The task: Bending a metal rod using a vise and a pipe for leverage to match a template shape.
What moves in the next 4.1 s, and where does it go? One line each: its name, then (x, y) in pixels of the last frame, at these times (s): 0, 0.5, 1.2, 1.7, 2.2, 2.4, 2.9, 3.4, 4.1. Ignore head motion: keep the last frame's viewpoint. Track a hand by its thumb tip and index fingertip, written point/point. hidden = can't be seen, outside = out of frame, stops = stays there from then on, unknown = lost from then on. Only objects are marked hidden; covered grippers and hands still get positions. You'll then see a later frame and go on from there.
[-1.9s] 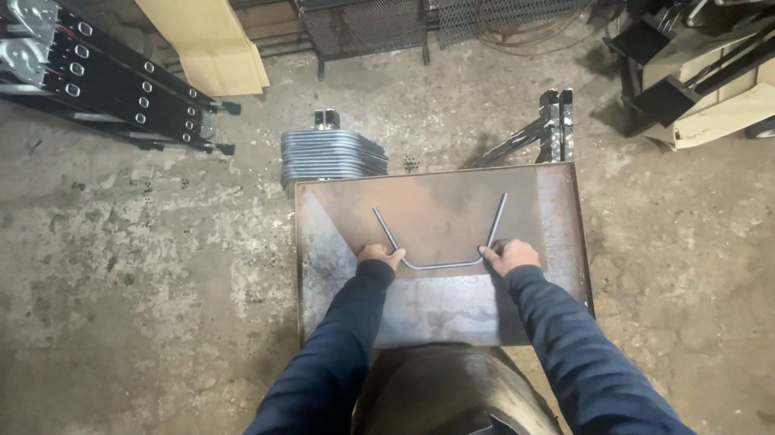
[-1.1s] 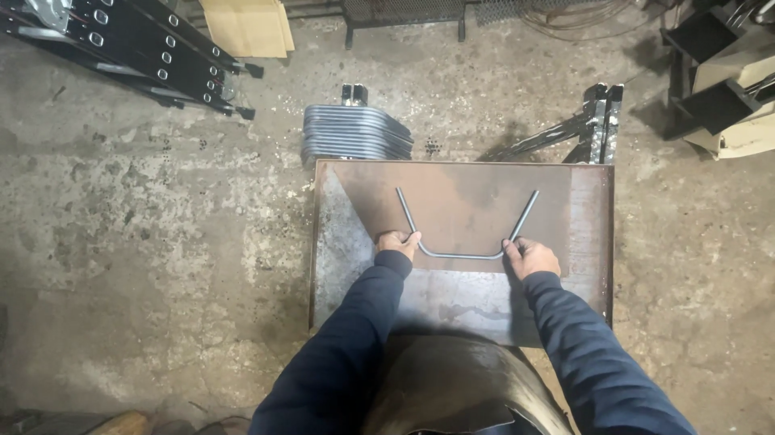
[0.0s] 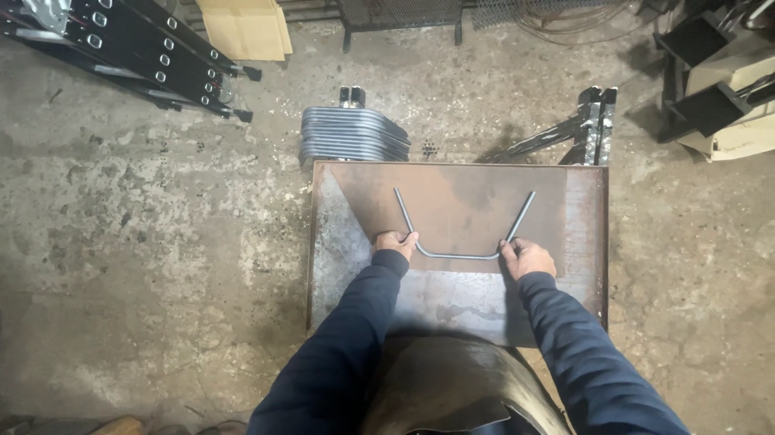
U-shaped bent metal rod: (459, 256) (469, 257) (382, 128) (358, 113) (361, 103) (365, 96) (357, 106) hidden hidden
left hand: (417, 234)/(410, 244) (456, 252)/(453, 250) (367, 125)/(367, 126) (331, 107)/(330, 108) (338, 105)/(337, 105) (347, 102)/(347, 102) (351, 102)/(351, 103) (371, 92)/(369, 95) (344, 326)/(361, 324)
right hand: (502, 243)/(510, 249) (493, 280)/(509, 277) (483, 279)/(516, 235) (481, 283)/(513, 240) (477, 276)/(510, 234) (472, 274)/(505, 232) (473, 273)/(502, 229) (474, 272)/(506, 230) outside/(324, 410)

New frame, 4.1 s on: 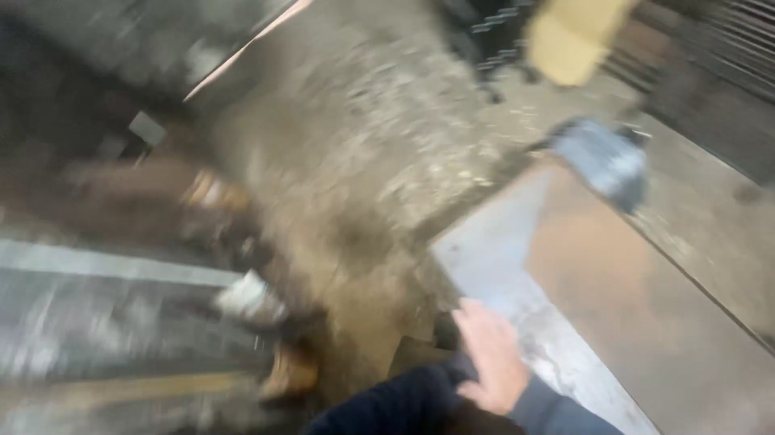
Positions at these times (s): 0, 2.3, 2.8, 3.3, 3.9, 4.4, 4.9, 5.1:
thin steel rod workpiece: hidden (246, 296) outside outside outside outside outside outside
right hand: (454, 389)/(461, 313) (298, 279)/(300, 276) outside outside outside outside outside outside

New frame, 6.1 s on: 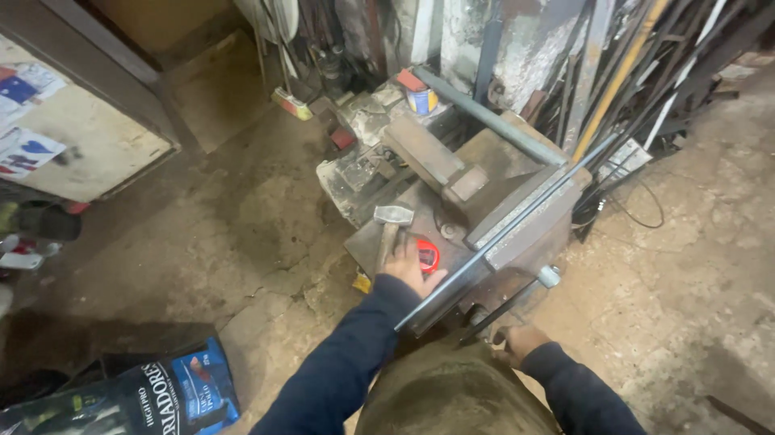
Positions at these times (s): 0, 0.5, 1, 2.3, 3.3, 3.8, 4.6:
thin steel rod workpiece: (509, 228) (509, 228) (509, 228) (509, 228) (545, 213) stops
red tape measure: (425, 256) (427, 331) (395, 379) (386, 362) (420, 272) (420, 271) (426, 266)
metal vise handle: (506, 307) (533, 296) (533, 296) (533, 296) (511, 296) (563, 247) (544, 283)
left hand: (443, 270)/(415, 243) (423, 335)/(428, 305) (397, 398)/(399, 348) (392, 373)/(386, 338) (474, 259)/(466, 258) stops
right hand: (497, 356)/(500, 342) (455, 329)/(452, 323) (463, 337)/(463, 333) (490, 287)/(489, 301) (469, 324)/(472, 321) (571, 228)/(566, 224) (505, 301)/(509, 296)

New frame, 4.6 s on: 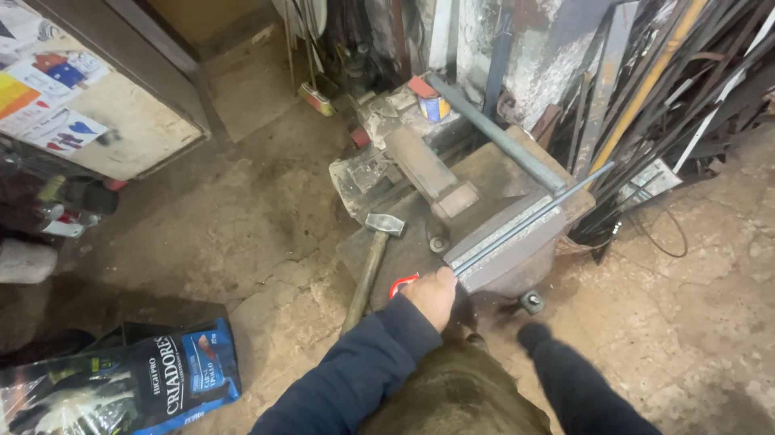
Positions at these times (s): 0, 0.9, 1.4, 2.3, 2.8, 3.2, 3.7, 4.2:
red tape measure: (403, 286) (379, 375) (281, 380) (244, 380) (210, 407) (413, 286) (350, 335) (350, 335)
galvanized steel pipe: (494, 133) (494, 133) (494, 133) (494, 133) (494, 133) (494, 133) (494, 133) (509, 109)
metal vise handle: (530, 311) (493, 330) (493, 330) (493, 330) (493, 330) (511, 324) (451, 353) (451, 353)
left hand: (450, 283)/(444, 284) (441, 368)/(434, 310) (381, 401)/(381, 364) (377, 366)/(373, 351) (395, 355)/(383, 319) (444, 289)/(445, 268) (375, 329)/(370, 318) (371, 362)/(362, 359)
right hand: (494, 325)/(500, 320) (456, 356)/(456, 334) (476, 318)/(478, 312) (494, 294)/(488, 303) (450, 347)/(458, 328) (465, 377)/(472, 364) (599, 254)/(605, 254) (546, 173)/(567, 160)

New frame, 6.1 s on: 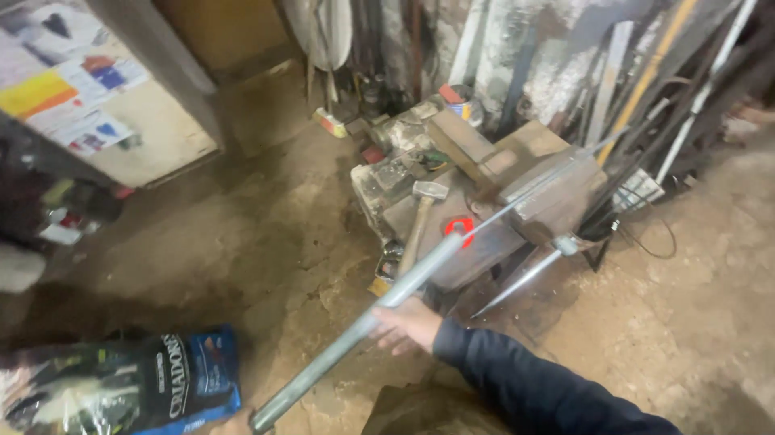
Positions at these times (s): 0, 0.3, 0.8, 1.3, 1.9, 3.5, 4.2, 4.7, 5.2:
galvanized steel pipe: (360, 330) (386, 288) (349, 276) (356, 294) (343, 304) (475, 416) (488, 289) (509, 257) (612, 210)
left hand: (270, 420)/(260, 409) (308, 392)/(293, 382) (293, 372)/(260, 392) (344, 408)/outside (361, 410)/outside unknown
right hand: (379, 316)/(373, 319) (365, 330)/(362, 301) (329, 316)/(329, 308) (344, 340)/(347, 338) (350, 392)/(345, 384) outside (473, 322)/(472, 317) (490, 302)/(494, 299) (574, 328)/(578, 319)

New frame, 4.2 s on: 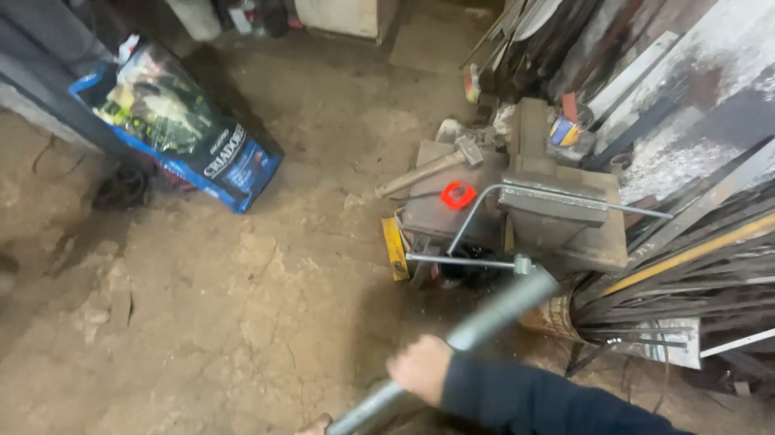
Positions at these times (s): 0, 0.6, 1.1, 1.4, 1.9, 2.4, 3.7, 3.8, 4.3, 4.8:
thin steel rod workpiece: (533, 191) (533, 191) (533, 191) (533, 191) (533, 191) (533, 191) (618, 167) (644, 192) (522, 349) outside
galvanized steel pipe: (442, 353) (483, 357) (601, 413) (601, 379) (622, 291) (621, 181) (621, 181) (621, 181) hidden hidden
right hand: (408, 378)/(411, 374) (435, 377)/(440, 378) outside outside (576, 367)/(594, 369) (438, 347)/(448, 320) outside outside (436, 376)/(422, 390) outside

